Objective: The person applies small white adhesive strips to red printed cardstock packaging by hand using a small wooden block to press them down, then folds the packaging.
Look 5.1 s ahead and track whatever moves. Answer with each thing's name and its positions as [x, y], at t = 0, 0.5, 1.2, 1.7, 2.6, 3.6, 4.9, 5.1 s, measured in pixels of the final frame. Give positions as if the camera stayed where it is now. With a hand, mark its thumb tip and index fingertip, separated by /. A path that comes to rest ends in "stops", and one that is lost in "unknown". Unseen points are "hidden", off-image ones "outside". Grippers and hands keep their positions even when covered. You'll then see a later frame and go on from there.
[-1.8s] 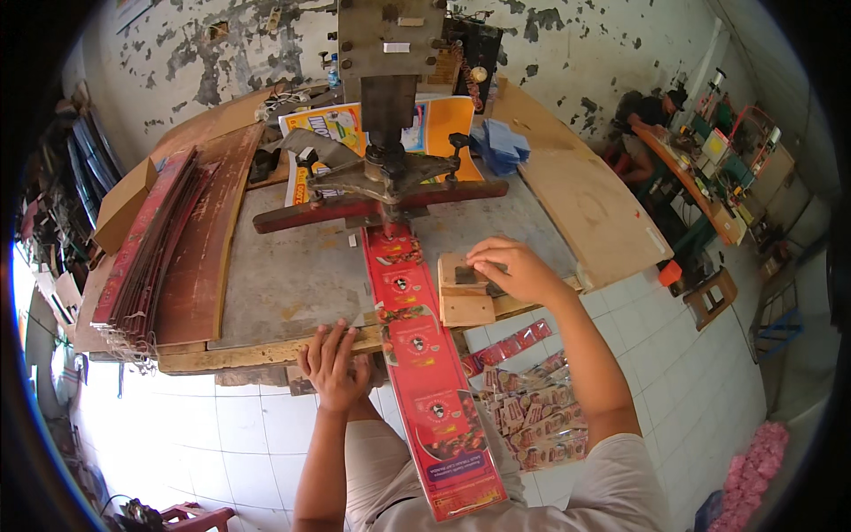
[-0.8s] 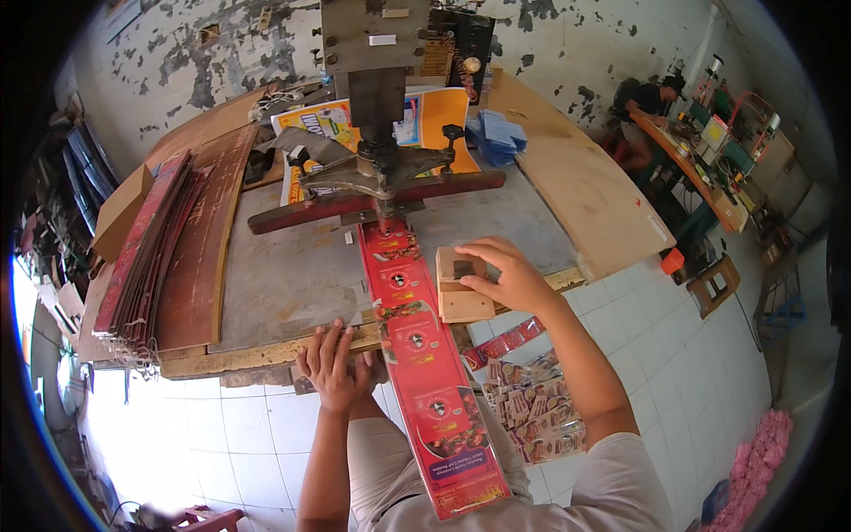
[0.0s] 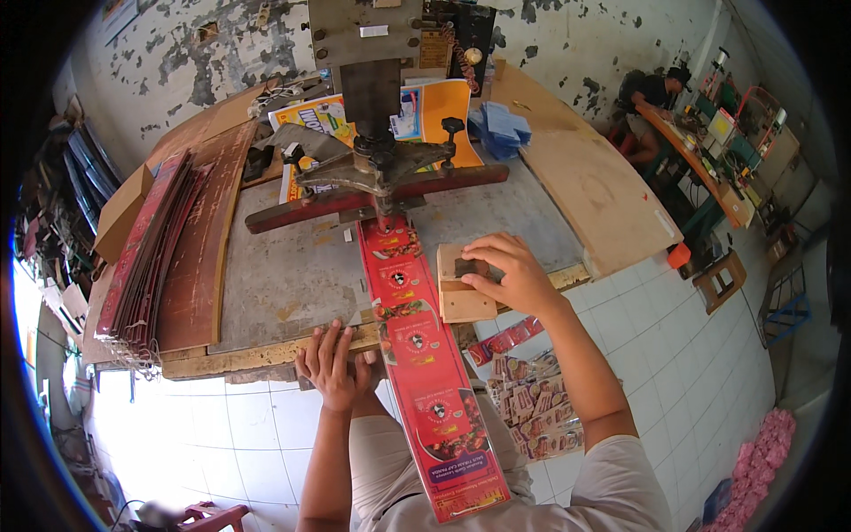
small wooden block: [464, 283] [465, 282] [463, 283] [465, 282] [462, 282] [398, 263] [391, 244] [390, 246]
left hand: [356, 354]/[344, 330] [356, 353]/[343, 330] [353, 355]/[339, 331] [355, 354]/[341, 331] [366, 356]/[354, 325] [389, 340]/[380, 303] stops
right hand: [467, 281]/[469, 260] [485, 282]/[490, 260] [487, 282]/[483, 262] [487, 282]/[485, 261] [479, 313]/[481, 286] [421, 296]/[411, 274] [402, 266]/[402, 243] [402, 263]/[408, 240]

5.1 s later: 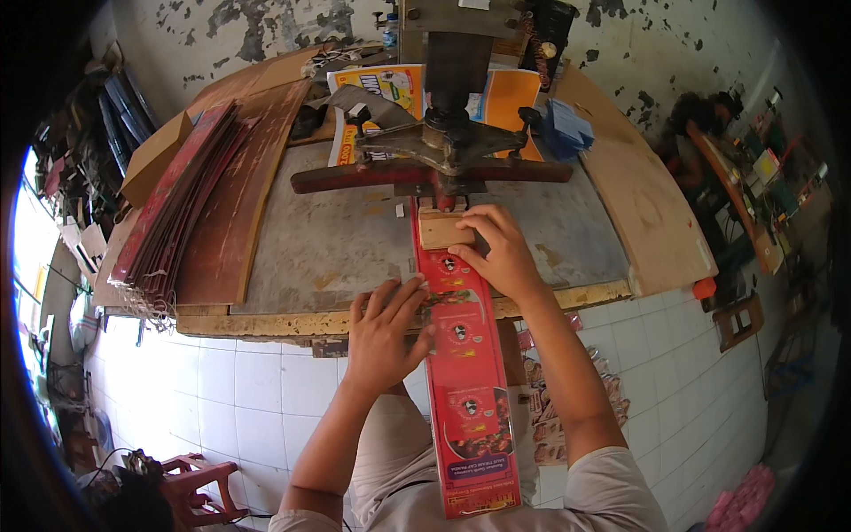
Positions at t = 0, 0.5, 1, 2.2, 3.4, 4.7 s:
small wooden block: [444, 229] [440, 227] [438, 227] [445, 227] [606, 253] [633, 254]
left hand: [427, 330]/[423, 290] [417, 329]/[418, 291] [417, 329]/[415, 290] [434, 328]/[425, 290] [407, 339]/[400, 312] [407, 340]/[400, 316]
right hand: [453, 248]/[464, 225] [478, 237]/[474, 223] [473, 239]/[470, 219] [462, 248]/[464, 225] [607, 283]/[621, 270] [557, 314]/[570, 288]

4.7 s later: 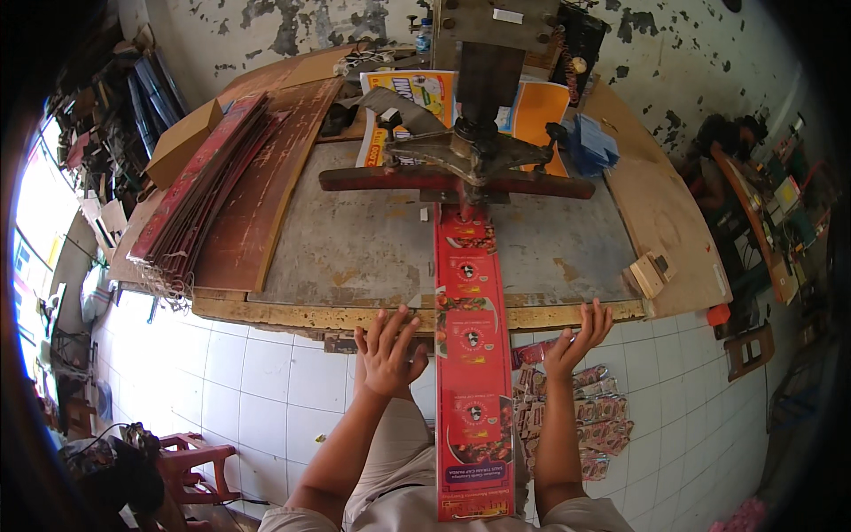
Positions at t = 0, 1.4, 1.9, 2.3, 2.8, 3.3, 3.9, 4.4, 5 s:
long red printed cardstock strip: [472, 352] [472, 352] [472, 352] [472, 352] [473, 353] [470, 353] [470, 310] stops
left hand: [420, 342]/[415, 318] [419, 344]/[415, 319] [419, 343]/[415, 319] [420, 341]/[415, 317] [422, 339]/[415, 314] [418, 340]/[412, 311] [431, 325]/[429, 285] [440, 329]/[435, 289] [440, 325]/[437, 285]

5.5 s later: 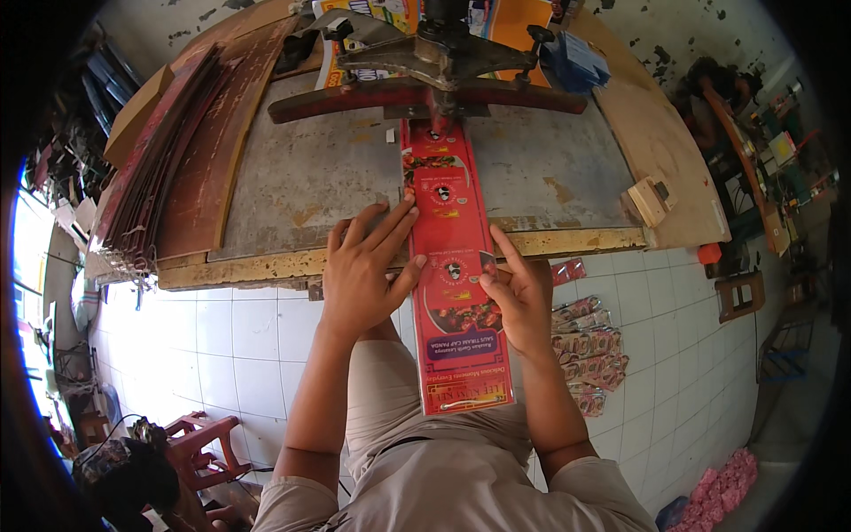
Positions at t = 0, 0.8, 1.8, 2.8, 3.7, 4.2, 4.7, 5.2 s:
left hand: [419, 258]/[410, 211] [420, 259]/[412, 211] [424, 259]/[412, 213] [424, 259]/[413, 211] [424, 261]/[417, 211] [427, 260]/[418, 210] [425, 261]/[412, 215] [410, 114]/[403, 78]
right hand: [478, 277]/[493, 227] [479, 279]/[495, 229] [482, 276]/[497, 228] [483, 277]/[495, 228] [484, 275]/[496, 229] [486, 275]/[498, 229] [502, 264]/[502, 231] [554, 242]/[554, 217]

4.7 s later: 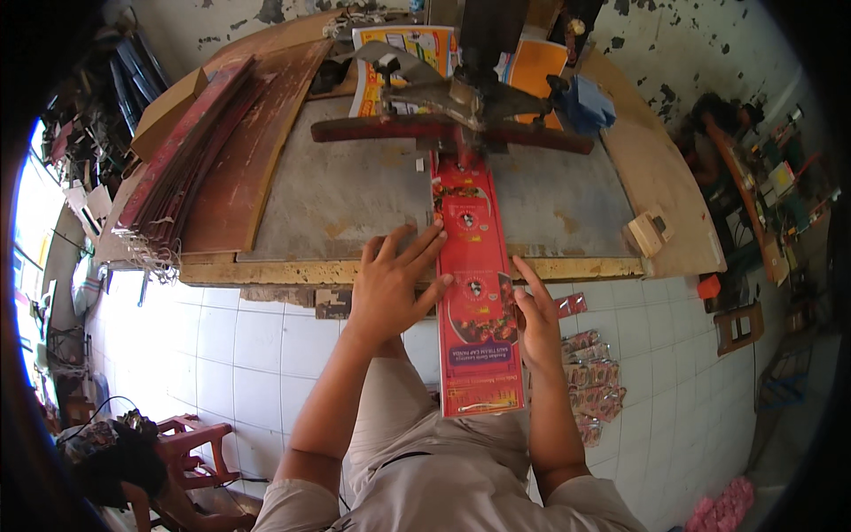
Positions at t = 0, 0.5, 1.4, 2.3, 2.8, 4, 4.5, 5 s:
small white adhesive strip: hidden outside outside outside [410, 192] [428, 195] stops
left hand: [447, 279]/[439, 236] [457, 146]/[456, 114] outside [516, 1]/outside [403, 202]/[405, 185] [412, 208]/[416, 197] stops
right hand: [515, 287]/[516, 258] [562, 270]/[562, 248] [551, 272]/[551, 249] [551, 272]/[552, 248] [558, 277]/[558, 253] [560, 289]/[560, 261] stops

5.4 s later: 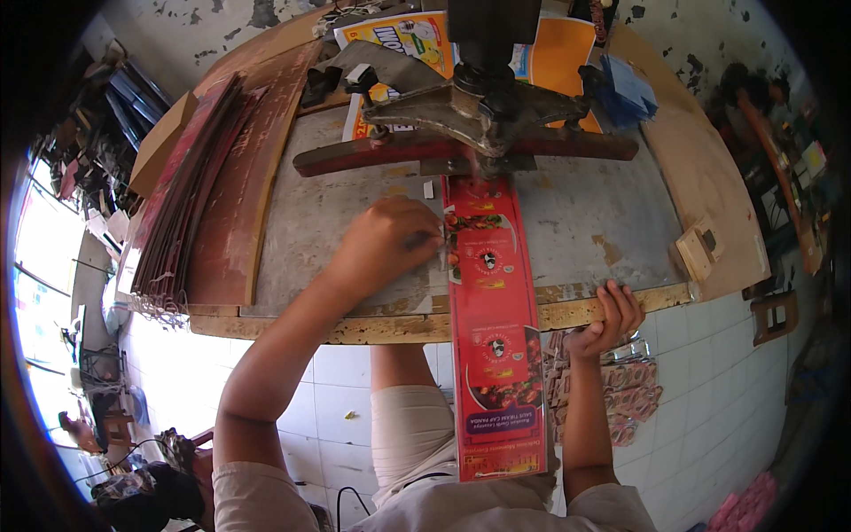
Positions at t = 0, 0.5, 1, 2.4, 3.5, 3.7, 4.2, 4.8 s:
small tan strip: outside outside outside outside [331, 419] [373, 452] [448, 396] [458, 367]
white tape roll: hidden hidden hidden hidden hidden [550, 396] [503, 377] [504, 355]
left hand: [433, 241]/[432, 234] [431, 233]/[429, 220] outside outside [343, 418]/[325, 399] [378, 450]/[372, 430] [440, 403]/[454, 380] [449, 371]/[460, 348]
right hand: [598, 326]/[598, 288] [592, 306]/[594, 274] [586, 299]/[588, 272] unknown

